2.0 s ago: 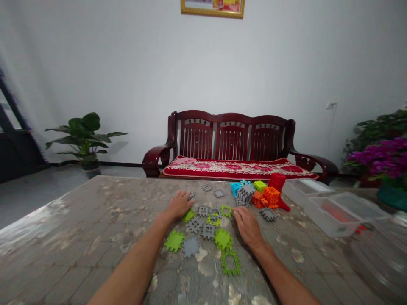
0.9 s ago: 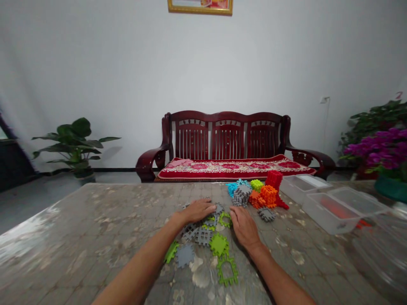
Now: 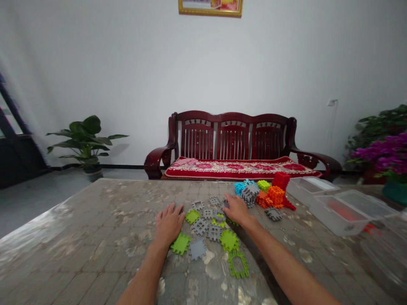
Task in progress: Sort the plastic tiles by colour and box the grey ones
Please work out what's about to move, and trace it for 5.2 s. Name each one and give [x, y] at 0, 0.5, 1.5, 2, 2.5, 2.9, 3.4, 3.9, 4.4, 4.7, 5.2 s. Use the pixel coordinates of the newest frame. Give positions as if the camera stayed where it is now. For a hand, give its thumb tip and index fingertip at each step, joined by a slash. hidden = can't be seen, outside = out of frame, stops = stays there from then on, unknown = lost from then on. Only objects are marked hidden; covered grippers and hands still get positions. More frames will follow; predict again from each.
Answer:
grey solid tile: [225, 204] [248, 207] [273, 208] [275, 210] [275, 210] [279, 211] stops
grey frame tile: [219, 217] [219, 217] [219, 217] [219, 217] [219, 217] [219, 217] [219, 217] [223, 215] [262, 228] [261, 226] [259, 225]
right hand: [226, 208]/[224, 195] [247, 210]/[242, 209] [271, 212]/[275, 207] [273, 213]/[280, 208] [275, 216]/[281, 205] [280, 217]/[286, 205] [223, 221]/[221, 206] [229, 217]/[222, 214] [275, 232]/[260, 217] [267, 233]/[261, 217] [265, 232]/[262, 214]

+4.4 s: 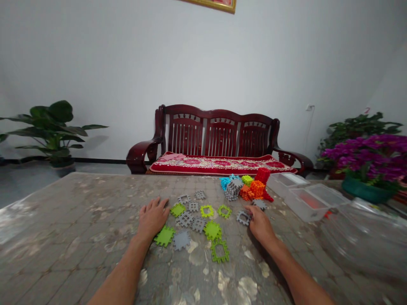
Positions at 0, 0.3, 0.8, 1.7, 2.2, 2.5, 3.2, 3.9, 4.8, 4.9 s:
grey frame tile: [244, 219] [243, 217] [241, 216] [236, 181] hidden hidden hidden hidden hidden hidden
grey perforated tile: [201, 195] [201, 195] [201, 195] [201, 195] [201, 195] [200, 196] [234, 212] [240, 219] [236, 180] [236, 181]
right hand: [254, 222]/[242, 209] [248, 223]/[244, 209] [246, 222]/[244, 206] [238, 180]/[243, 171] [208, 199]/[203, 191] [200, 200]/[196, 195] [239, 201]/[239, 212] [245, 225]/[242, 210] [238, 183]/[243, 172] [238, 182]/[245, 171]

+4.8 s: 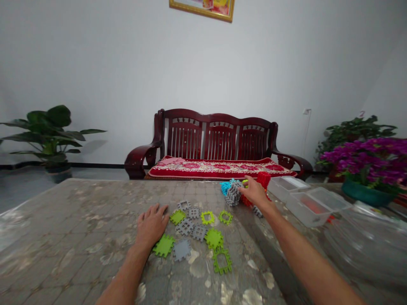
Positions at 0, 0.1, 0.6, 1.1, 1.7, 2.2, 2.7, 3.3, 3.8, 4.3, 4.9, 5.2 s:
grey frame tile: [184, 205] [184, 205] [184, 205] [184, 205] [184, 205] [184, 205] [184, 205] [184, 205] [184, 205] [203, 204] [228, 203] [244, 224]
right hand: [239, 188]/[243, 176] [239, 188]/[246, 176] [231, 195]/[248, 183] [232, 194]/[248, 182] [230, 190]/[246, 179] [230, 188]/[244, 177] [236, 197]/[250, 186] [231, 216]/[226, 209] [215, 210]/[210, 204] unknown

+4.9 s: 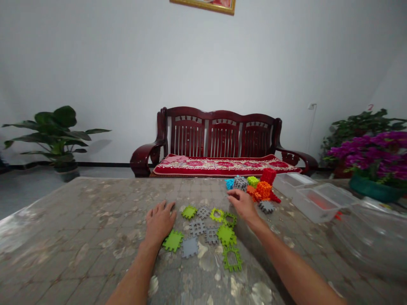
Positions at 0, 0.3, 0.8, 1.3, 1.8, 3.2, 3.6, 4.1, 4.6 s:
grey frame tile: [234, 199] [250, 220] [252, 217] [249, 216] [266, 204] stops
grey perforated tile: [203, 213] [203, 213] [203, 213] [203, 213] [203, 213] [203, 213] [203, 213] [208, 211] [242, 211]
right hand: [228, 197]/[225, 195] [254, 213]/[249, 208] [253, 224]/[250, 208] [254, 220]/[253, 206] [268, 206]/[274, 196] [268, 206]/[276, 195] [215, 215]/[210, 204] [208, 203]/[208, 209] [250, 206]/[246, 211]

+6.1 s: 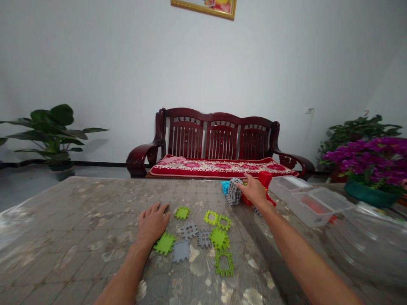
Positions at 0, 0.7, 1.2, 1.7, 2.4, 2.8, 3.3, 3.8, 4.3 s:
grey perforated tile: [189, 230] [190, 230] [208, 219] [244, 217] [243, 213] [240, 180] [237, 180] stops
right hand: [238, 184]/[243, 174] [195, 239]/[187, 221] [211, 223]/[206, 200] [251, 222]/[243, 207] [246, 217]/[248, 202] [242, 183]/[248, 171] [238, 183]/[241, 174] [237, 186]/[236, 176] [204, 250]/[199, 232]

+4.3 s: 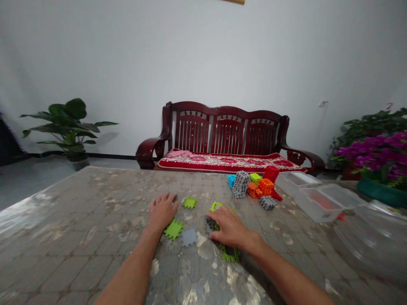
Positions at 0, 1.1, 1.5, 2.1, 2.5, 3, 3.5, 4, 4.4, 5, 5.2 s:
grey perforated tile: [211, 225] [240, 210] [240, 209] [248, 173] [245, 172] stops
grey solid tile: [189, 237] [189, 237] [189, 237] [189, 237] [189, 237] [189, 237] [189, 237] [201, 237] [205, 230] [211, 220] [211, 220]
green solid tile: [174, 229] [174, 229] [174, 229] [174, 229] [174, 229] [174, 229] [174, 229] [176, 233] [194, 225] [197, 215] [197, 215]
green arch frame tile: [230, 252] [230, 252] [230, 252] [230, 252] [230, 252] [230, 252] [230, 252] [230, 252] [233, 251] [226, 226] [226, 219]
left hand: [175, 202]/[176, 196] [174, 202]/[175, 195] [174, 201]/[175, 195] [174, 202]/[175, 196] [174, 202]/[175, 196] [174, 202]/[175, 195] [180, 201]/[178, 197] [210, 247]/[200, 215] [229, 240]/[218, 214] [187, 211]/[183, 200] [179, 213]/[177, 203]
right hand: [211, 237]/[206, 221] [247, 214]/[242, 201] [244, 216]/[241, 199] [249, 176]/[255, 169] [245, 174]/[252, 167] [247, 190]/[245, 185] [224, 215]/[222, 205] [231, 210]/[226, 202] [223, 219]/[219, 210] [223, 235]/[222, 208] [226, 223]/[224, 207]

